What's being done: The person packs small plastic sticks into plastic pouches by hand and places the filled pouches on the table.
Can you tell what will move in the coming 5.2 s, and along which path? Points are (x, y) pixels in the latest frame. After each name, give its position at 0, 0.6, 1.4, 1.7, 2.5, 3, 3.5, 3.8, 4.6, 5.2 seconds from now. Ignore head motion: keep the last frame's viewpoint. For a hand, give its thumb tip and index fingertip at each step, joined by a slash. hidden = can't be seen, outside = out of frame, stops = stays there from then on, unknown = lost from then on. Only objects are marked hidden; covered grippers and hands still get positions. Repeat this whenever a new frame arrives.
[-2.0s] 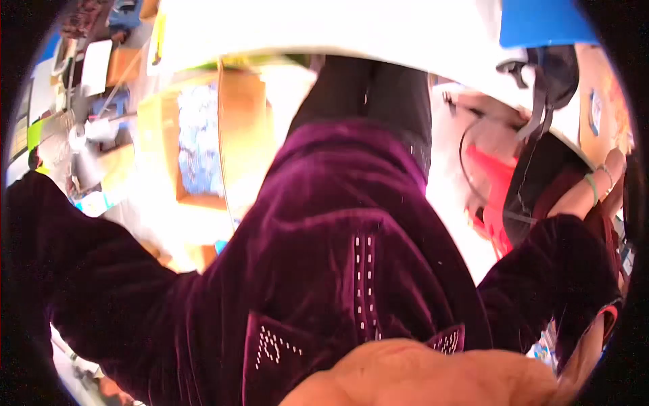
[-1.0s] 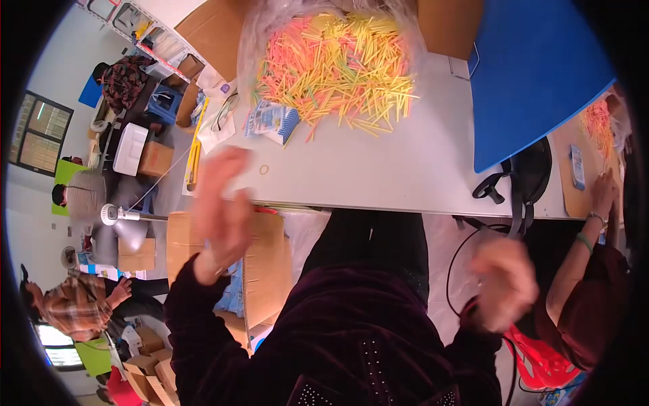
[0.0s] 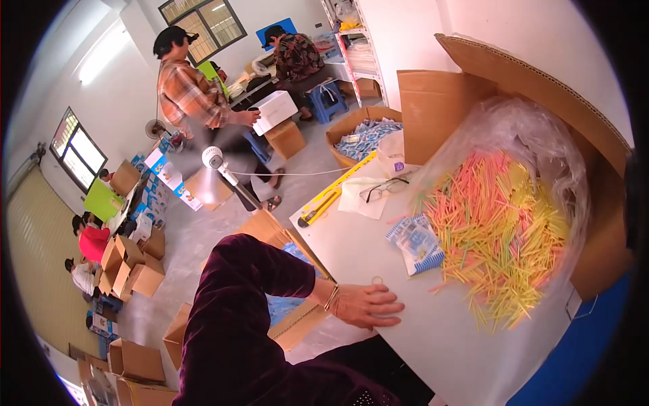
blue and white plastic pouch: (417, 244) (417, 244) (417, 244) (417, 239) (454, 312) (452, 312) (452, 319) (454, 316) (459, 314) (460, 312)
left hand: (374, 326)/(396, 319) (368, 330)/(397, 320) (415, 248)/(414, 227) (405, 228)/(398, 211) (453, 300)/(461, 289) (459, 298)/(461, 290) (458, 306)/(461, 299) (463, 238)/(478, 223) (502, 186)/(506, 181) (499, 184)/(507, 182)
right hand: (415, 289)/(416, 284) (428, 329)/(432, 325) outside/(407, 402) (440, 370)/(442, 362) (459, 322)/(466, 313) (460, 320)/(460, 316) (460, 320)/(457, 327) (462, 320)/(457, 330) (469, 319)/(461, 322) (471, 316)/(463, 327)

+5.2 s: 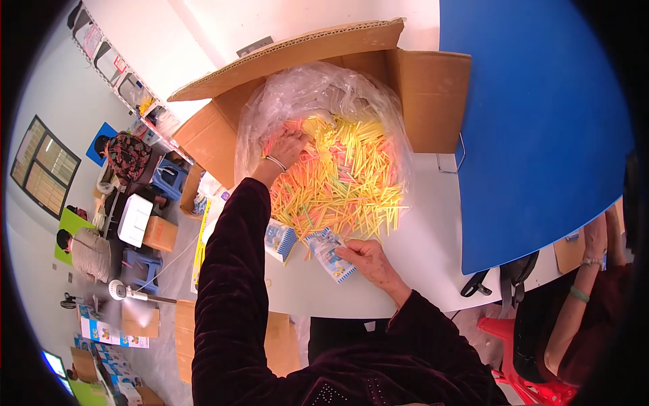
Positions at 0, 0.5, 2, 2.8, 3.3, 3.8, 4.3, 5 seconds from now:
blue and white plastic pouch: (331, 255) (335, 250) (369, 195) (349, 249) (350, 255) (348, 247) (353, 225) (349, 229)
bunch of mostly pink plastic sticks: hidden (293, 133) hidden (323, 215) (328, 222) (335, 226) (354, 234) (352, 237)
left hand: (298, 145)/(304, 138) (295, 145)/(297, 136) (346, 196)/(358, 192) (325, 206)/(335, 225) (340, 226)/(356, 225) (345, 247)/(348, 216) (350, 237)/(356, 197) (352, 233)/(354, 205)
right hand: (338, 251)/(344, 262) (341, 249)/(339, 253) (370, 203)/(365, 197) (356, 248)/(351, 251) (355, 252)/(349, 251) (355, 248)/(348, 246) (360, 229)/(354, 230) (354, 247)/(347, 242)

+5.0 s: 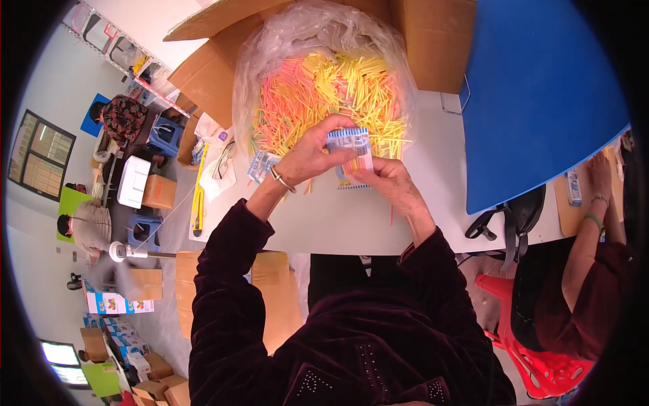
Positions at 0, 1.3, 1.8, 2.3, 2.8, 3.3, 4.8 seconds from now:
blue and white plastic pouch: (351, 157) (427, 163) stops
blue and white plastic pouch: (265, 168) (265, 168) (272, 177) (340, 187) (352, 191) (387, 160) (413, 146)
bunch of mostly pink plastic sticks: (354, 166) hidden (431, 169) stops
left hand: (354, 157)/(356, 129) (271, 169)/(260, 161) (271, 168)/(264, 168) (340, 191)/(339, 182) (343, 178)/(342, 170) (334, 146)/(337, 122) (354, 104)/(356, 104)
right hand: (356, 174)/(349, 170) (418, 167)/(441, 142) (366, 183)/(381, 152) (352, 181)/(349, 179) (357, 187)/(354, 185) (395, 166)/(390, 165) (412, 154)/(405, 154)

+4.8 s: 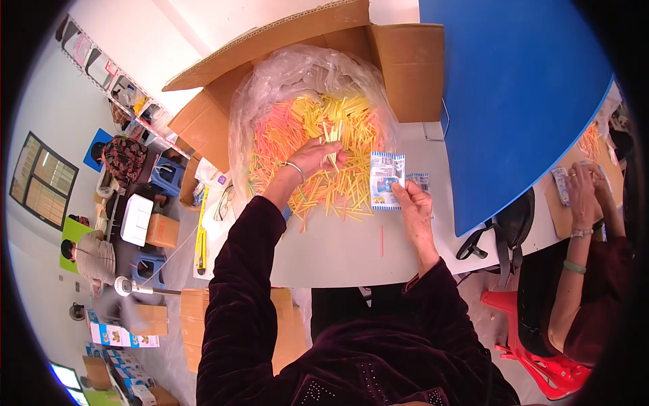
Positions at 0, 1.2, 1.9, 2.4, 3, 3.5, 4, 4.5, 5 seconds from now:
blue and white plastic pouch: (387, 182) (368, 198) (362, 210) (362, 212) (358, 219) (361, 215) (355, 190) (358, 184) (361, 194)
bunch of green and yellow plastic sticks: (333, 140) (321, 135) (344, 157) (342, 161) (338, 167) (339, 170) (353, 194) (357, 193) (360, 203)
left hand: (339, 145)/(341, 144) (326, 121)/(339, 128) (350, 150)/(370, 157) (350, 156)/(365, 163) (340, 158)/(356, 163) (347, 171)/(358, 177) (349, 184)/(350, 158) (356, 180)/(357, 159) (358, 188)/(356, 161)
right hand: (395, 186)/(389, 187) (379, 199)/(374, 199) (371, 209)/(365, 209) (371, 211)/(365, 210) (369, 216)/(365, 219) (370, 214)/(364, 214) (365, 192)/(359, 191) (368, 188)/(362, 182) (370, 200)/(362, 196)

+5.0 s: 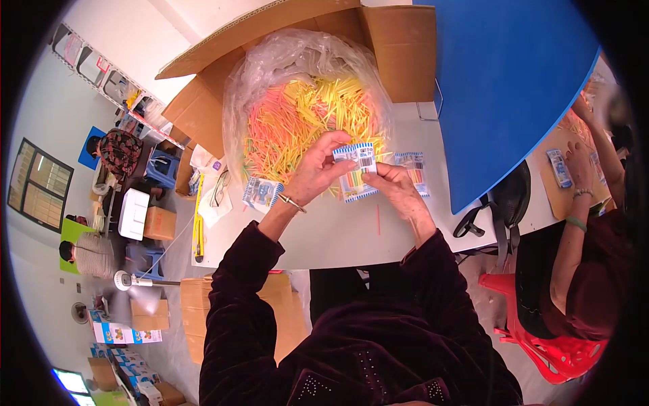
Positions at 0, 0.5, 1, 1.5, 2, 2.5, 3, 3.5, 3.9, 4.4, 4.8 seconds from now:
blue and white plastic pouch: (356, 172) (388, 166) (387, 172) (353, 204) (364, 204) (401, 177) stops
blue and white plastic pouch: (263, 194) (263, 194) (263, 194) (263, 194) (263, 194) (267, 196) (312, 195) (332, 196) (345, 206) (354, 222) (354, 221)
bunch of green and yellow plastic sticks: (355, 181) (386, 173) (386, 179) (355, 209) (362, 211) (401, 182) stops
single pink plastic stick: (378, 220) (378, 220) (356, 199) (323, 168) (349, 197) hidden hidden hidden hidden hidden hidden
left hand: (352, 165)/(350, 138) (366, 202)/(362, 185) (347, 216)/(353, 205) (322, 168)/(316, 151) (341, 193)/(345, 184) (257, 193)/(246, 187) (298, 197)/(290, 181) (323, 196)/(321, 186) (335, 194)/(334, 184) (353, 162)/(333, 154) (345, 158)/(330, 148)
right hand: (364, 177)/(357, 173) (389, 178)/(383, 171) (391, 182)/(385, 173) (360, 212)/(353, 208) (369, 211)/(362, 206) (403, 185)/(414, 164) (321, 204)/(325, 182) (344, 200)/(345, 191) (354, 205)/(359, 203) (366, 217)/(371, 217) (366, 216)/(370, 216)

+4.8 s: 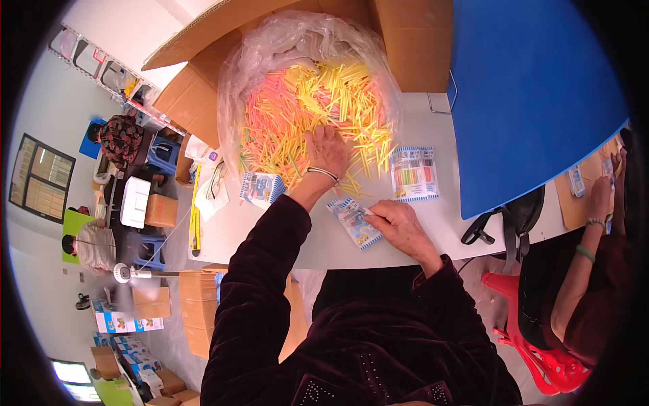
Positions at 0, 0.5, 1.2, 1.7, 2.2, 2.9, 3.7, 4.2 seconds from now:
blue and white plastic pouch: (356, 222) (371, 183) (367, 133) (369, 129) (360, 130) (340, 145) (340, 185) (343, 183)
bunch of mostly yellow plastic sticks: hidden (325, 119) (332, 127) (325, 129) (328, 131) (298, 125) (304, 137) (321, 147)
left hand: (349, 151)/(332, 139) (323, 129)/(317, 127) (330, 120)/(340, 120) (338, 128)/(338, 130) (338, 132)/(338, 126) (295, 109)/(309, 114) (299, 118)/(324, 127) (324, 153)/(337, 139)
right hand: (369, 218)/(373, 217) (379, 190)/(377, 198) (362, 141)/(353, 132) (362, 137)/(350, 131) (357, 139)/(352, 133) (349, 153)/(345, 149) (348, 186)/(342, 184) (350, 181)/(345, 183)

